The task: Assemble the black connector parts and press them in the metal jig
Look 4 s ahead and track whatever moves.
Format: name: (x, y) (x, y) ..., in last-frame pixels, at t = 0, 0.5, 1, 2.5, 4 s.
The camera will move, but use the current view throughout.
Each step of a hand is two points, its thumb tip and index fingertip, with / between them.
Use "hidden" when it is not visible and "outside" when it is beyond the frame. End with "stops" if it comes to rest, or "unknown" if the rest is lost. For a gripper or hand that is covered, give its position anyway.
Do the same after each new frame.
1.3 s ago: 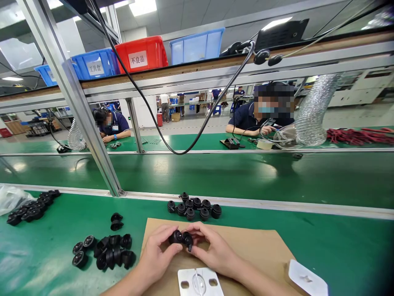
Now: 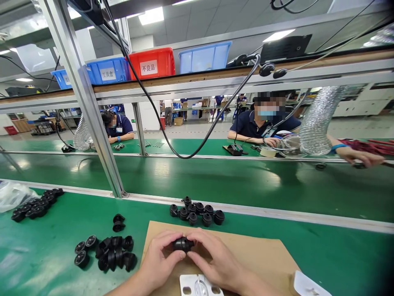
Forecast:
black round connector base: (179, 244) (180, 249) (179, 243) (164, 212) (164, 212)
black connector cap: (188, 244) (190, 250) (189, 244) (163, 208) (163, 208)
black round connector base: (92, 243) (92, 243) (92, 243) hidden (173, 246)
black connector cap: (119, 227) (119, 227) (119, 227) (113, 221) (184, 229)
left hand: (185, 252)/(187, 236) (187, 258)/(188, 239) (183, 257)/(182, 228) (97, 229)/(99, 224) (175, 256)/(175, 244)
right hand: (192, 253)/(186, 241) (192, 256)/(185, 246) (194, 248)/(185, 240) (112, 225)/(119, 216) (185, 229)/(180, 221)

